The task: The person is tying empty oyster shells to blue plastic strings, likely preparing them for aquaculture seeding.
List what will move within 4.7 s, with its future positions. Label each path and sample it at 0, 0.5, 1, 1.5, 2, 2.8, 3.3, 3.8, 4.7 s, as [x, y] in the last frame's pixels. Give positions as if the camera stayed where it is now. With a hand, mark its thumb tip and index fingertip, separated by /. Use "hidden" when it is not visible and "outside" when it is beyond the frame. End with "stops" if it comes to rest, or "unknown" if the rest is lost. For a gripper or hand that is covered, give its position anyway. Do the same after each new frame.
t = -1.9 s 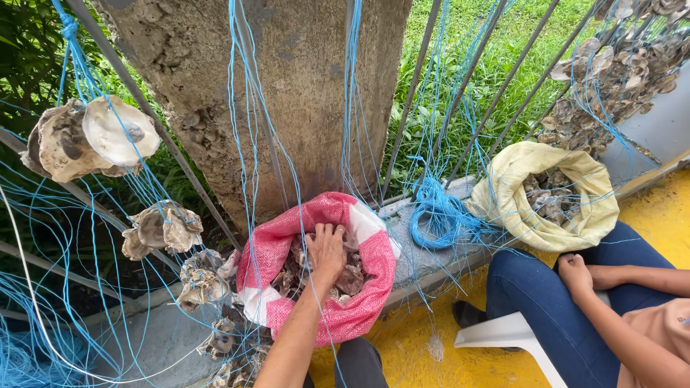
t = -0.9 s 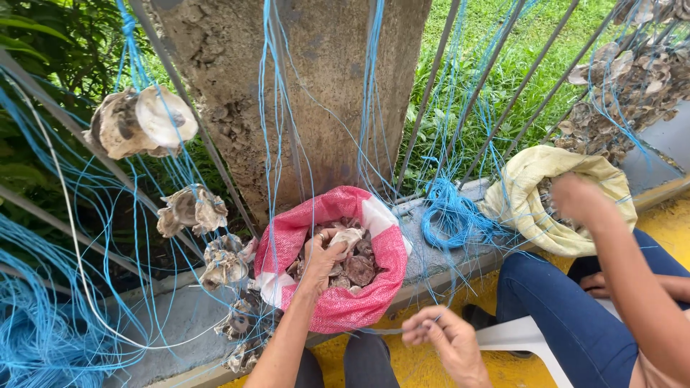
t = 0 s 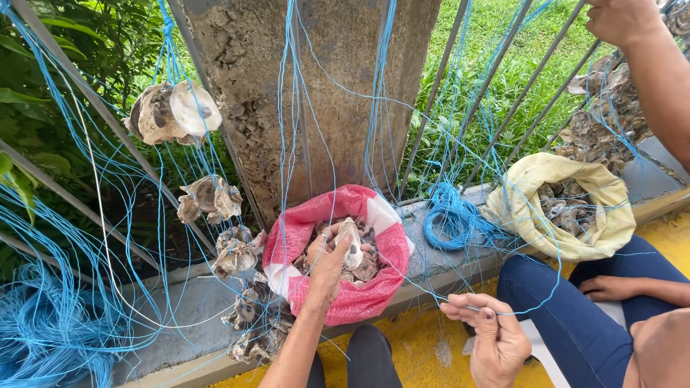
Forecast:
long white oyster shell with dark spot: [349, 244] [363, 247] [369, 254] [362, 268] [339, 251] [339, 255] [336, 277] [322, 201] [323, 146]
blue plastic string: [507, 314] [516, 317] [497, 328] [427, 324] [436, 290] [397, 292] [388, 258] [398, 233] [322, 182]
left hand: [349, 234]/[350, 225] [366, 242]/[363, 228] [370, 239]/[372, 232] [362, 244]/[368, 248] [330, 241]/[331, 219] [337, 254]/[338, 239] [336, 256]/[346, 243] [323, 179]/[344, 174] [314, 109]/[335, 122]
right hand: [488, 307]/[472, 296] [499, 307]/[482, 294] [470, 320]/[460, 309] [371, 315]/[369, 301] [388, 270]/[392, 259] [342, 265]/[343, 250] [361, 250]/[351, 238] [595, 190]/[562, 181] [395, 190]/[391, 161]

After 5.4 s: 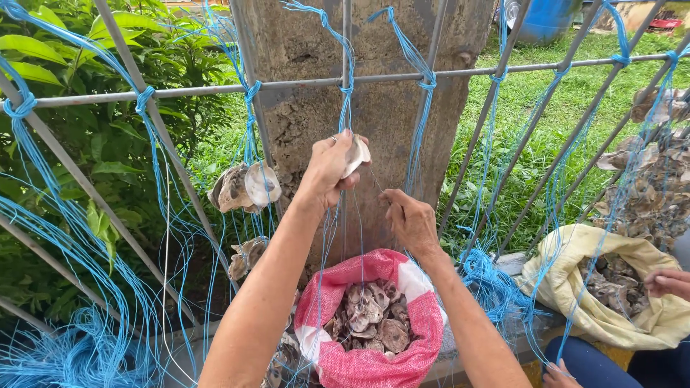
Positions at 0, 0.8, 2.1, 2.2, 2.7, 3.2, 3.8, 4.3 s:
blue plastic string: [379, 192] [363, 184] [357, 111] [360, 110] [354, 117] [357, 127] [379, 187] [369, 223]
left hand: [345, 129]/[365, 144] [346, 123]/[356, 129] [351, 125]/[356, 130] [352, 125]/[357, 130] [355, 128]/[360, 135] [350, 129]/[339, 128] [345, 129]/[332, 126] [346, 123]/[345, 118]
right hand: [393, 201]/[384, 194] [371, 164]/[362, 154] [364, 119]/[360, 115] [369, 116]/[369, 113] [358, 119]/[351, 118] [371, 123]/[370, 126] [413, 249]/[406, 249] [409, 367]/[397, 360]

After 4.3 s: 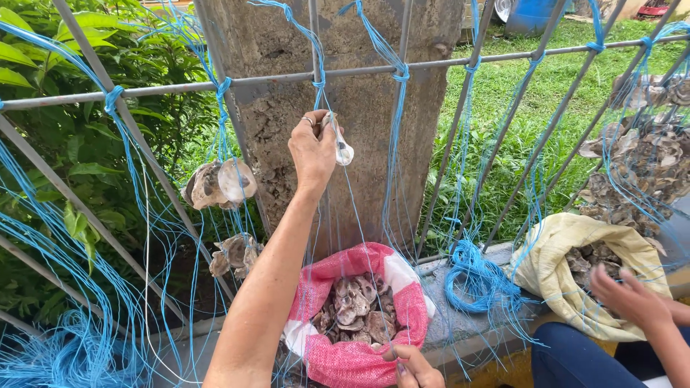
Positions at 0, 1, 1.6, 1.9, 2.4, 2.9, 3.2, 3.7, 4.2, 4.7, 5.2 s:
blue plastic string: [358, 221] [357, 238] [360, 228] [355, 240] [346, 243] [346, 241] [346, 242] [344, 241] [347, 238] [398, 230] [384, 237]
left hand: [331, 121]/[330, 116] [332, 121]/[336, 126] [367, 291]/[370, 287] [375, 313]/[372, 300] [334, 305]/[333, 298] [354, 301]/[356, 287] [339, 304]/[346, 281] [345, 299]/[342, 288] [345, 292]/[343, 288] [351, 298]/[349, 289] [348, 296]/[345, 294]
right hand: [403, 364]/[391, 358] [489, 349]/[492, 335] [539, 296]/[542, 290] [530, 267]/[522, 257] [544, 297]/[535, 285] [610, 325]/[602, 316] [601, 320]/[600, 318] [598, 327]/[596, 320] [604, 330]/[601, 322] outside outside

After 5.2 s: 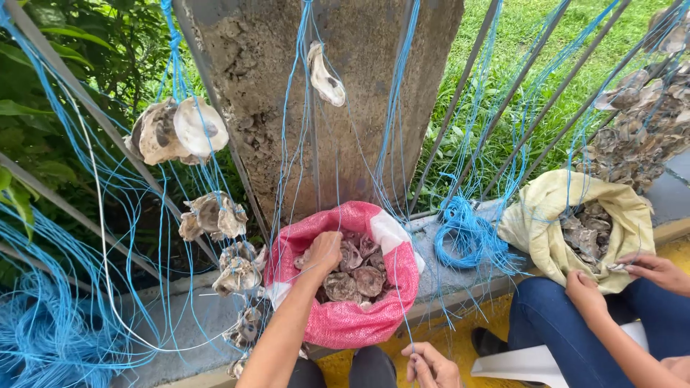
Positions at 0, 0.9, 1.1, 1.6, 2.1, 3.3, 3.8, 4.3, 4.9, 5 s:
small grey-white oyster shell: hidden hidden hidden hidden hidden [346, 233] [344, 263] [331, 268] [331, 277] [335, 278]
blue plastic string: [377, 185] [370, 176] [370, 179] [385, 194] [376, 181] hidden [470, 314] [479, 341] [460, 322] [460, 323]
left hand: [337, 246]/[334, 243] [350, 231]/[343, 220] [344, 239]/[337, 227] [341, 251]/[338, 245] [348, 248]/[350, 243] [353, 238]/[349, 230] [344, 271]/[332, 248] [327, 269]/[322, 251] [332, 277]/[328, 255] [336, 279]/[332, 256]
right hand: [415, 356]/[406, 351] [597, 279]/[595, 277] [595, 283]/[595, 279] [393, 369]/[385, 363] [390, 362]/[385, 352] unknown

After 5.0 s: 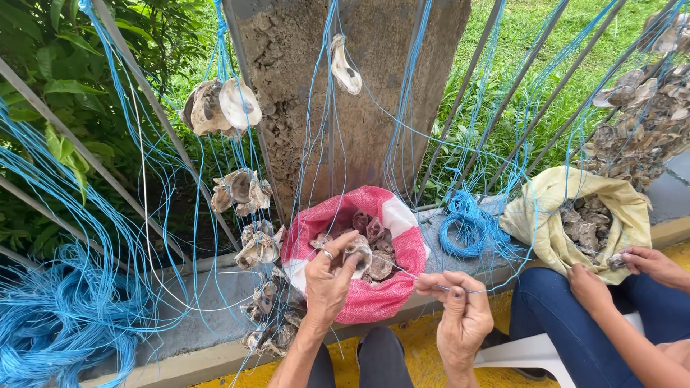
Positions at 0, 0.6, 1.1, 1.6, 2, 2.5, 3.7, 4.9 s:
small grey-white oyster shell: [358, 255] [364, 322] [352, 327] [375, 275] [356, 172] [359, 146] [343, 141] [354, 153]
blue plastic string: [474, 291] [391, 310] [380, 328] [359, 182] [349, 138] [354, 123] [356, 121] [363, 224]
left hand: [359, 257]/[355, 235] [367, 314]/[372, 310] [353, 315]/[363, 311] [375, 262]/[390, 263] [357, 157]/[371, 160] [361, 128]/[369, 135] [353, 128]/[347, 121] [352, 144]/[347, 135]
right hand: [456, 286]/[446, 274] [378, 322]/[371, 296] [525, 297]/[516, 294] [616, 253]/[607, 250] [617, 263]/[606, 250] [485, 296]/[476, 281] [369, 116]/[359, 104] [382, 312]/[367, 302]

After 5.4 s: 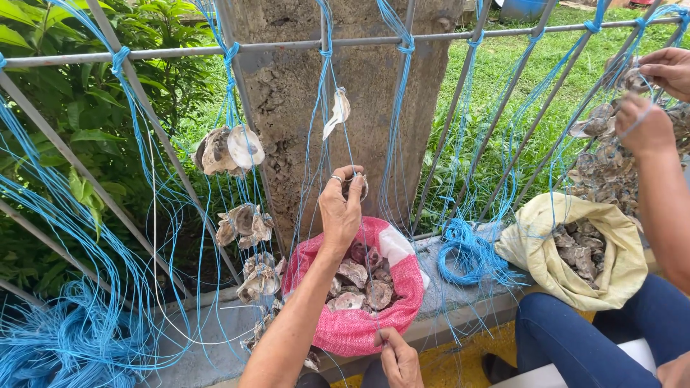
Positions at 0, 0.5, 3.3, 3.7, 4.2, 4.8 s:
small grey-white oyster shell: [355, 188] [358, 182] [355, 156] stops
rough grey-brown oyster shell: hidden hidden [347, 258] [350, 276] [363, 290] [360, 288]
blue plastic string: [367, 259] [371, 257] hidden [429, 284] [428, 300] [408, 298]
left hand: [359, 177]/[360, 170] [361, 172]/[362, 169] [348, 256]/[353, 252] [353, 279]/[350, 264] [361, 291]/[358, 273] [365, 281]/[365, 267]
right hand: [387, 345]/[377, 343] [646, 66]/[640, 71] unknown

